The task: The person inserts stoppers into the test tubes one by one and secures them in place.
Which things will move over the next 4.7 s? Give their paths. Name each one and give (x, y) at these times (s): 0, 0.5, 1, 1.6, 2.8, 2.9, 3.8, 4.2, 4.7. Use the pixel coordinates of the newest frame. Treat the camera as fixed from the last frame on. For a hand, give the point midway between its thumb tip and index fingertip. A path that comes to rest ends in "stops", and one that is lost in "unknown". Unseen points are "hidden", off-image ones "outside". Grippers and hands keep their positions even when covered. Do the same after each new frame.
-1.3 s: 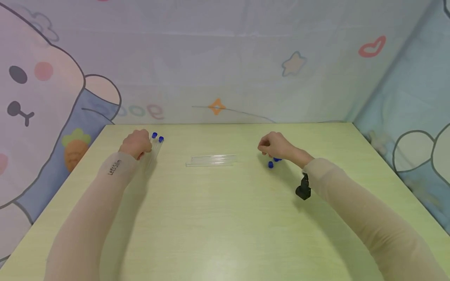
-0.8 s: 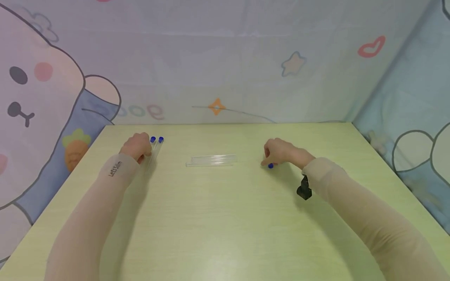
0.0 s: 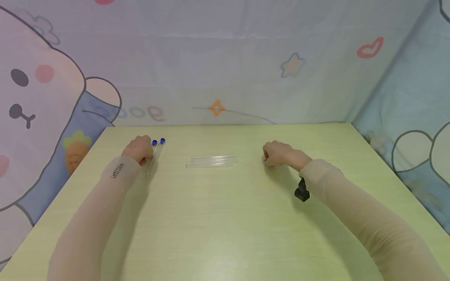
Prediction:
clear glass test tube: (210, 165) (210, 165) (210, 165) (210, 165) (213, 167) (213, 166) (207, 138) (208, 133) (211, 129)
blue stopper: (267, 158) (265, 153) (266, 145) (266, 143) (266, 145) (266, 145) (263, 141) (260, 136) (253, 130)
left hand: (151, 153) (152, 152) (159, 144) (184, 142) (212, 166) (212, 166) (208, 142) (208, 136) (210, 133)
right hand: (264, 159) (263, 154) (263, 147) (262, 143) (262, 143) (262, 143) (260, 142) (256, 138) (252, 132)

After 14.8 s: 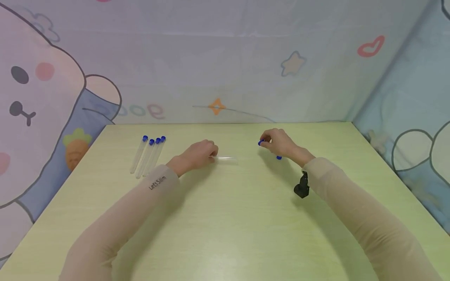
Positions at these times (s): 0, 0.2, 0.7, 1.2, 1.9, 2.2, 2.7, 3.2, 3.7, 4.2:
clear glass test tube: (216, 158) (215, 150) (219, 138) (223, 136) (225, 138) (226, 138) (226, 135) stops
blue stopper: (260, 143) (259, 140) (254, 133) (249, 135) (247, 137) (247, 135) (248, 133) (248, 132) (249, 131) (248, 128)
left hand: (211, 157) (212, 152) (218, 141) (222, 140) (224, 140) (224, 139) (224, 138) (224, 141) (225, 140) (226, 138)
right hand: (257, 143) (256, 141) (251, 134) (247, 136) (246, 137) (246, 136) (246, 133) (246, 132) stops

